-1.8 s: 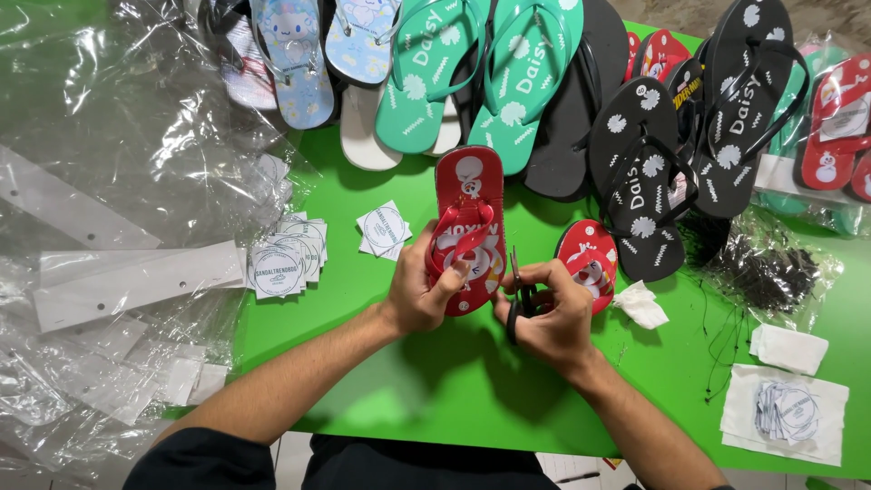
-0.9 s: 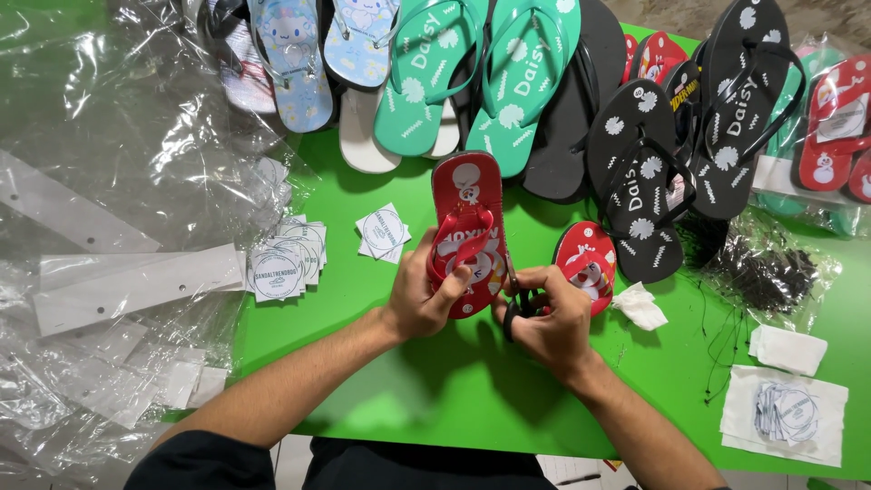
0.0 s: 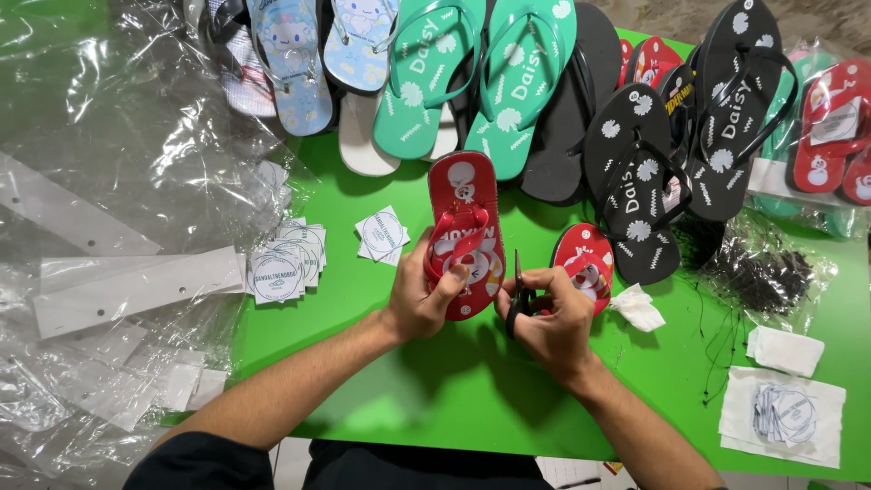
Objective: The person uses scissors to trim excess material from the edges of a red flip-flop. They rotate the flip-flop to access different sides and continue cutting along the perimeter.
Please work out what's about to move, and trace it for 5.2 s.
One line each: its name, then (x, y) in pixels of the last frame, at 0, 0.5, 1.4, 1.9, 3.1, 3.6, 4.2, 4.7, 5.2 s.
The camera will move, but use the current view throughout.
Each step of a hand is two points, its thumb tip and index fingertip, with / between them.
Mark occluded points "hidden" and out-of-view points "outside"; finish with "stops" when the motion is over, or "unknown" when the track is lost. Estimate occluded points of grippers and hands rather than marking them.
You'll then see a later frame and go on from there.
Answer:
left hand: (463, 261)/(471, 240) (470, 271)/(475, 248) (468, 268)/(473, 256) (467, 263)/(473, 240) (470, 268)/(477, 248) (469, 267)/(475, 249) (465, 262)/(474, 242) (458, 251)/(465, 219) (457, 258)/(455, 210)
right hand: (502, 288)/(519, 284) (508, 287)/(521, 283) (503, 292)/(514, 291) (501, 294)/(516, 286) (504, 291)/(516, 286) (500, 297)/(519, 287) (495, 301)/(517, 289) (480, 305)/(505, 295) (481, 299)/(508, 293)

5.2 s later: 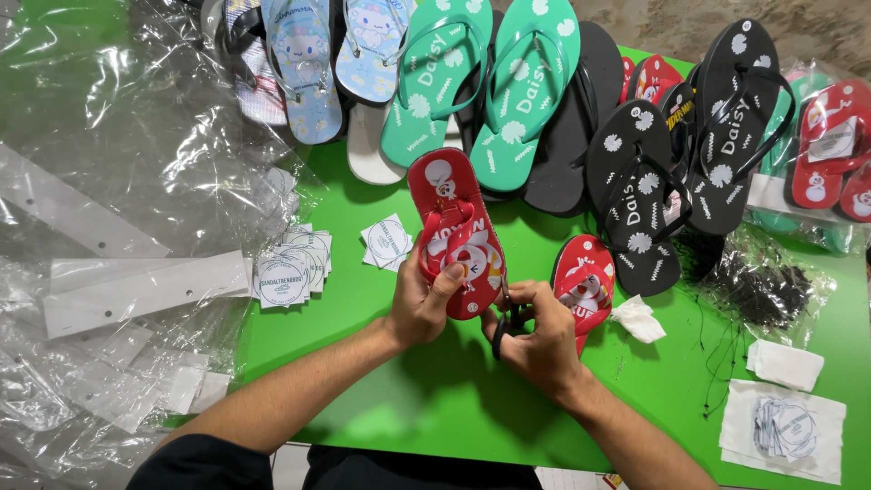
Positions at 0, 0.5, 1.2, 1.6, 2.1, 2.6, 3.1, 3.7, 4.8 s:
red cartoon-print flip-flop: (456, 234) (455, 235) (457, 235) (458, 235) (463, 240) (474, 249) stops
left hand: (461, 265)/(459, 219) (468, 270)/(462, 221) (469, 263)/(469, 226) (471, 262)/(472, 233) (467, 262)/(474, 241) (472, 275)/(479, 259) stops
right hand: (483, 307)/(510, 301) (492, 300)/(512, 302) (501, 297)/(519, 295) (491, 302)/(513, 295) (495, 302)/(515, 294) (506, 299)/(519, 291) stops

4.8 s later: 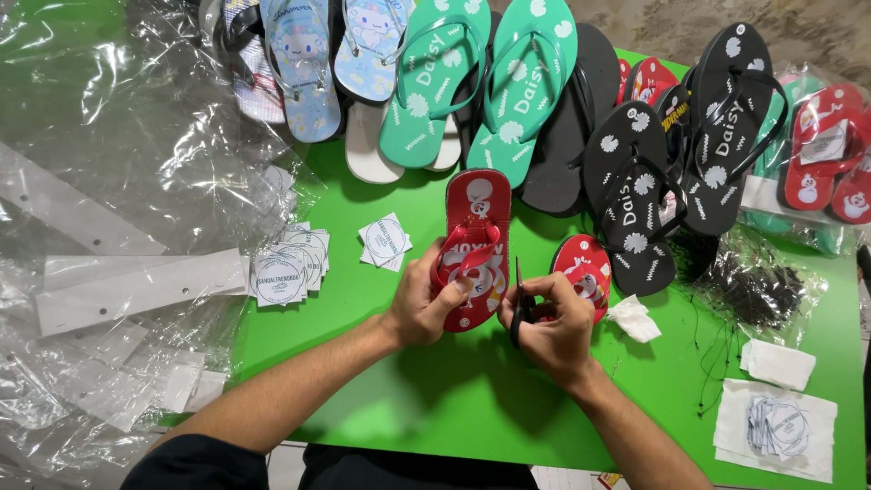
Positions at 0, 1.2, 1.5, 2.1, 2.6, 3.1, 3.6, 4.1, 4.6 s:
red cartoon-print flip-flop: (475, 250) (451, 232) (449, 230) (446, 228) (452, 228) (453, 234) (463, 240) (464, 240) (480, 254)
black-handled scissors: (519, 304) (507, 311) (504, 318) (509, 315) (509, 308) (508, 310) (514, 305) (515, 311) (541, 298)
left hand: (474, 275)/(479, 261) (454, 264)/(446, 215) (454, 262)/(444, 207) (452, 259)/(441, 206) (465, 263)/(460, 214) (464, 267)/(461, 225) (475, 274)/(466, 238) (471, 270)/(474, 238) (473, 285)/(482, 246)
right hand: (505, 299)/(521, 291) (487, 307)/(508, 302) (478, 315)/(504, 303) (481, 313)/(512, 302) (487, 308)/(511, 299) (488, 306)/(515, 295) (499, 301)/(521, 297) (493, 307)/(520, 300) (513, 292)/(542, 286)

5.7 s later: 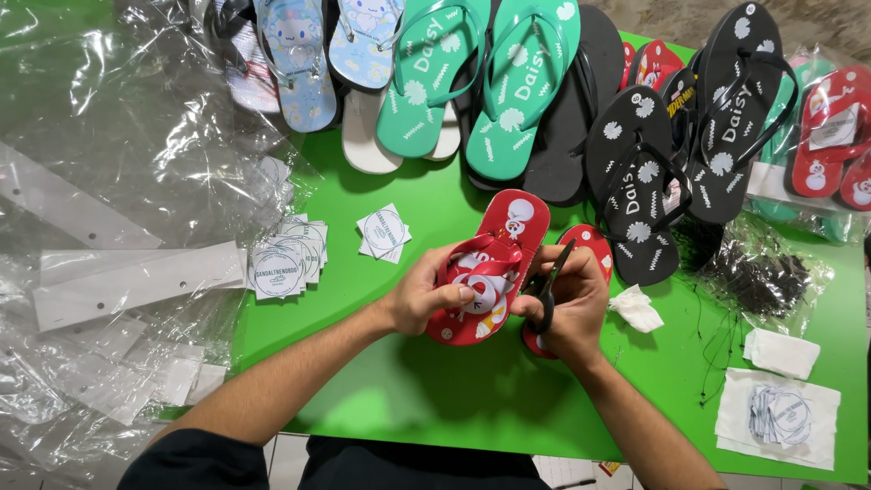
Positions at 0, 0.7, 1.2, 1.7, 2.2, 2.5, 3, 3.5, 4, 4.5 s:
red cartoon-print flip-flop: (490, 268) (485, 262) (476, 291) (492, 259) (473, 258) (454, 251) stops
black-handled scissors: (547, 286) (561, 279) (549, 315) (562, 308) (529, 318) (527, 311) (520, 314) stops
left hand: (476, 293)/(502, 256) (473, 290)/(499, 247) (461, 289)/(482, 297) (402, 239)/(487, 227) (502, 303)/(476, 217) (480, 286)/(457, 209) (482, 291)/(462, 215) (483, 290)/(466, 217) stops
right hand: (512, 302)/(553, 272) (525, 276)/(569, 266) (508, 306)/(546, 303) (528, 291)/(571, 293) (500, 302)/(527, 301) (501, 300)/(526, 290) (490, 306)/(511, 294) (492, 297)/(514, 295) (491, 301)/(513, 293) (496, 303)/(510, 296)

